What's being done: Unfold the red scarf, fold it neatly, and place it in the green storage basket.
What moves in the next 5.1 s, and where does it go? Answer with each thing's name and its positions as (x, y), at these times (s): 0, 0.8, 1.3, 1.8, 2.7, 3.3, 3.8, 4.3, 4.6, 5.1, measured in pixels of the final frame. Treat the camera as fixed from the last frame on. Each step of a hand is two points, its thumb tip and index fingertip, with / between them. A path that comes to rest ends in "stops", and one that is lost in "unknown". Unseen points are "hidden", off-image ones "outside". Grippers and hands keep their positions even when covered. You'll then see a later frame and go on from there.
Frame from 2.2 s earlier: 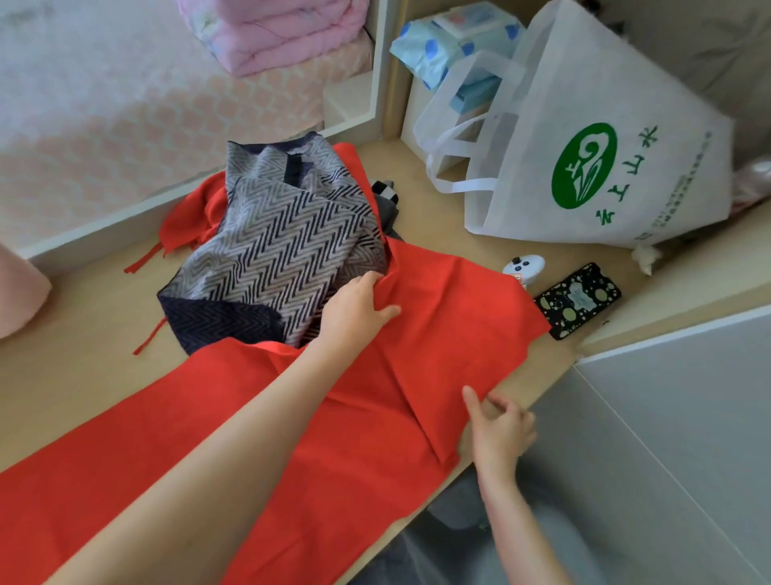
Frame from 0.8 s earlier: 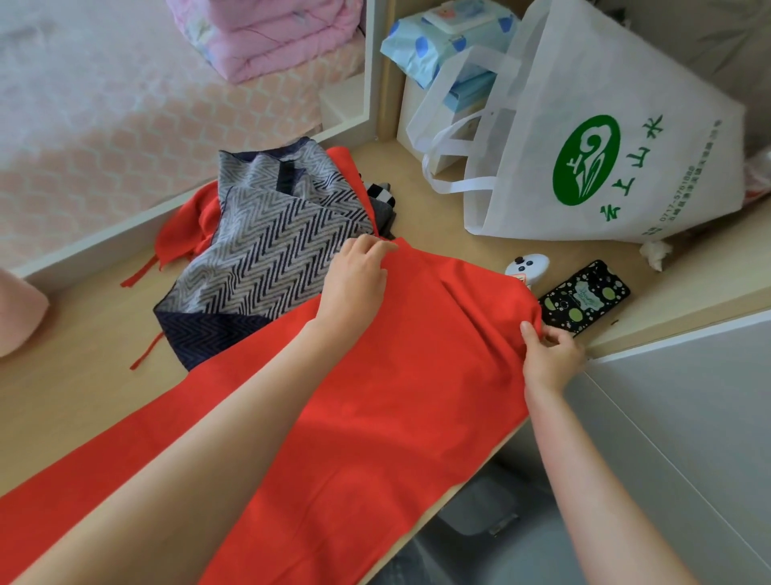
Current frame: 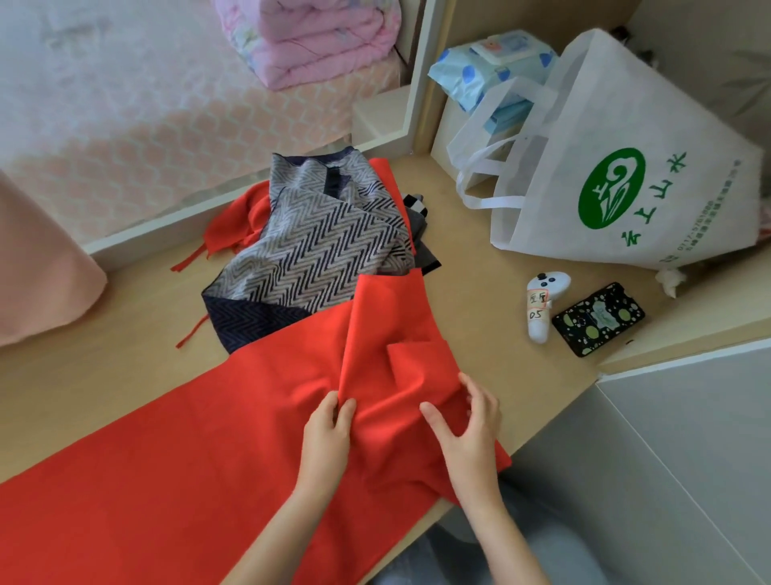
red fringed scarf: (223, 470) (141, 527) (117, 539) (76, 560) outside outside outside outside hidden outside
left hand: (351, 401)/(354, 413) (320, 403)/(338, 399) (318, 410)/(338, 425) (282, 393)/(280, 384) (185, 556)/(151, 535) outside outside unknown
right hand: (424, 401)/(452, 374) (388, 419)/(390, 426) (381, 435)/(393, 415) (331, 456)/(331, 451) (247, 450)/(232, 452) outside outside unknown

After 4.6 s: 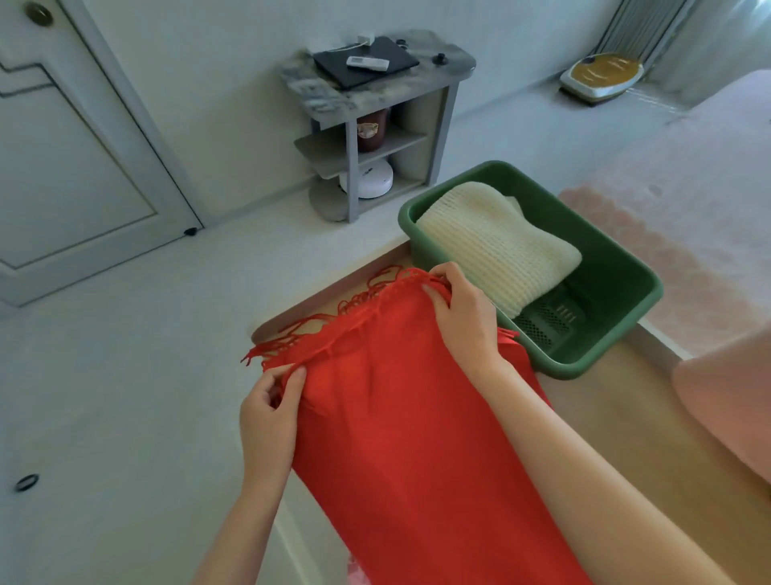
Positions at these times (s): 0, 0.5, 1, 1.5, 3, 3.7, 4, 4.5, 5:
red fringed scarf: (416, 464) (394, 426) (395, 427) (410, 436) (407, 428) (399, 424) (409, 432) (412, 436) (418, 432)
left hand: (300, 368)/(305, 366) (295, 365)/(280, 357) (259, 363)/(255, 353) (348, 375)/(338, 347) (345, 368)/(329, 342) (272, 377)/(256, 373) (277, 378)/(260, 370) (290, 359)/(263, 354) (299, 354)/(273, 348)
right hand: (426, 282)/(429, 277) (398, 289)/(400, 268) (401, 289)/(400, 271) (428, 320)/(434, 304) (424, 286)/(416, 278) (406, 288)/(405, 266) (356, 327)/(360, 314) (343, 345)/(352, 320) (344, 343)/(352, 318)

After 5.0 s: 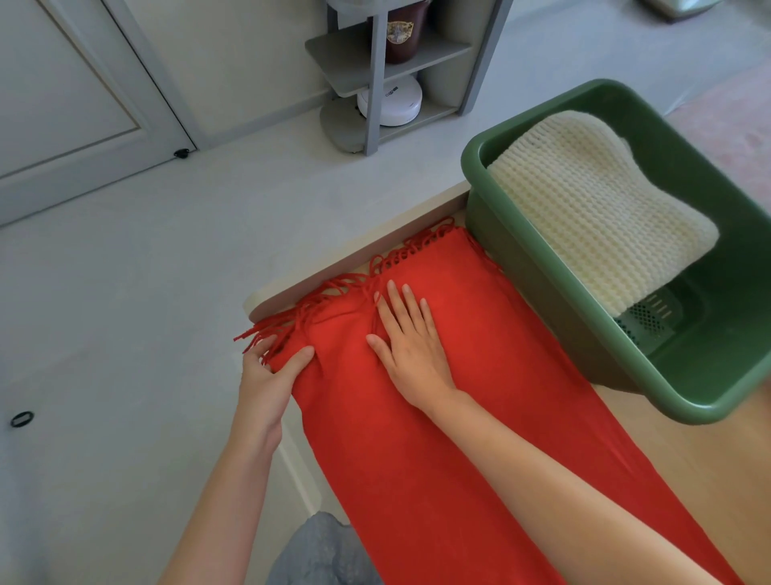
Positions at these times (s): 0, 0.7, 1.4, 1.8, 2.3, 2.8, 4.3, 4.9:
red fringed scarf: (464, 458) (459, 443) (435, 450) (433, 446) (442, 453) (450, 462) (458, 491) (472, 510)
left hand: (311, 344)/(277, 330) (299, 341)/(261, 334) (280, 352)/(247, 337) (277, 352)/(248, 344) (258, 343)/(241, 329) (275, 382)/(246, 371) (302, 417)/(290, 425) (358, 388)/(342, 341)
right hand: (370, 332)/(381, 294) (398, 321)/(411, 276) (440, 253)/(451, 250) (454, 236)/(454, 234) (435, 344)/(454, 306) (507, 340)/(521, 322) (502, 317)/(515, 315) (414, 393)/(424, 334)

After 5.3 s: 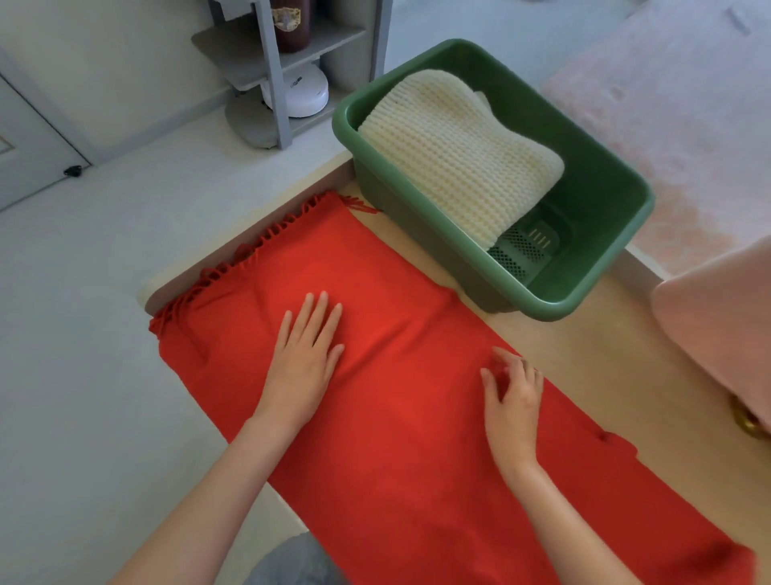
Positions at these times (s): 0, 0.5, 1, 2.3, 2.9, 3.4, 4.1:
red fringed scarf: (422, 446) (421, 435) (422, 436) (417, 422) (435, 453) (410, 420) (443, 441)
left hand: (338, 343)/(334, 306) (363, 323)/(360, 287) (361, 323)/(361, 286) (413, 309)/(406, 270) (468, 398)/(471, 355) (553, 503)/(555, 457) (552, 490)/(562, 450)
right hand: (484, 369)/(492, 349) (491, 361)/(516, 351) (519, 354)/(539, 384) (502, 336)/(524, 373) (574, 415)/(585, 419) outside outside

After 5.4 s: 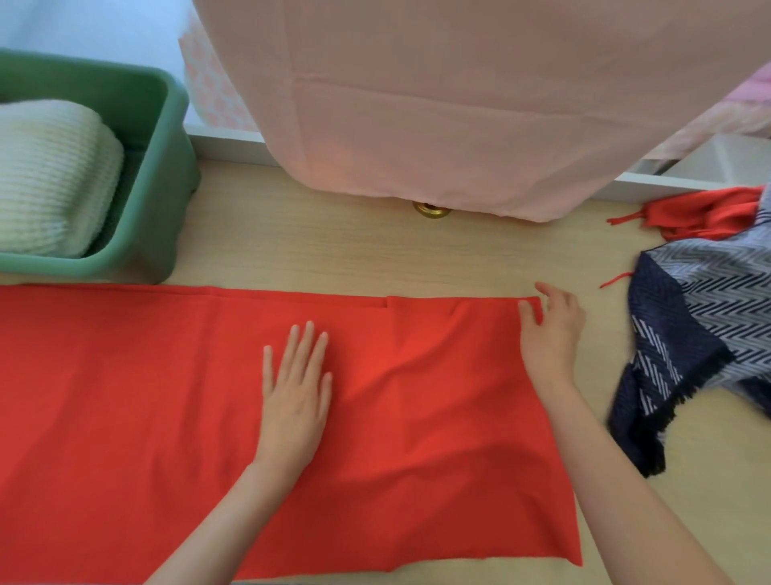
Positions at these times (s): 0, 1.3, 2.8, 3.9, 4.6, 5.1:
red fringed scarf: (223, 428) (244, 425) (280, 428) (300, 401) (314, 411) (331, 420)
left hand: (324, 372)/(321, 335) (360, 357)/(356, 321) (378, 313)/(378, 307) (387, 295)/(389, 276) (447, 402)/(446, 361) (445, 404)/(442, 360)
right hand: (526, 303)/(535, 288) (468, 389)/(469, 396) (479, 323)/(484, 312) (516, 329)/(547, 311) (545, 487)/(543, 482) (576, 501)/(594, 496)

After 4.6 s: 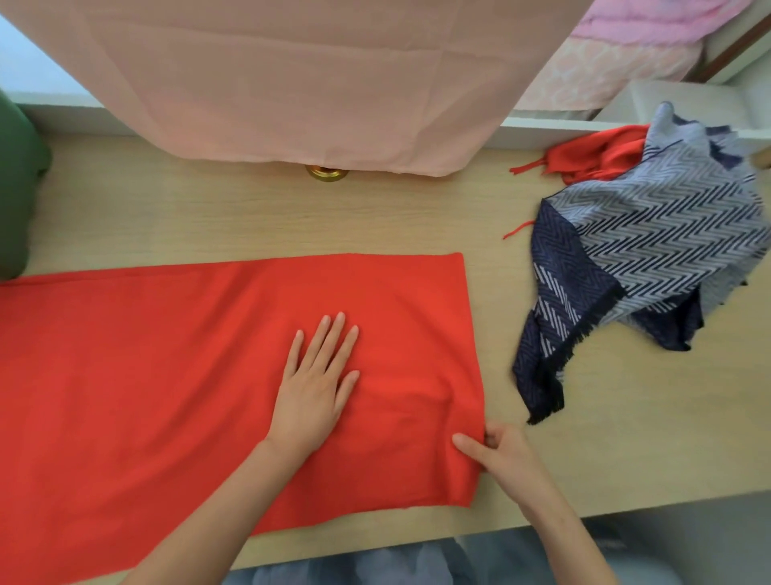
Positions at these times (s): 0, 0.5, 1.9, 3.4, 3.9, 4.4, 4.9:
red fringed scarf: (205, 398) (219, 405) (236, 407) (252, 402) (271, 404) (156, 427) outside
left hand: (353, 370)/(351, 329) (346, 372)/(341, 329) (264, 349)/(230, 313) (364, 339)/(350, 302) (580, 395)/(504, 361) (421, 409)/(424, 408) (45, 536)/outside
right hand: (452, 439)/(453, 434) (481, 447)/(500, 440) (385, 348)/(398, 308) (494, 280)/(517, 263) (486, 273)/(496, 269) (419, 246)/(422, 241) (47, 307)/(38, 311)

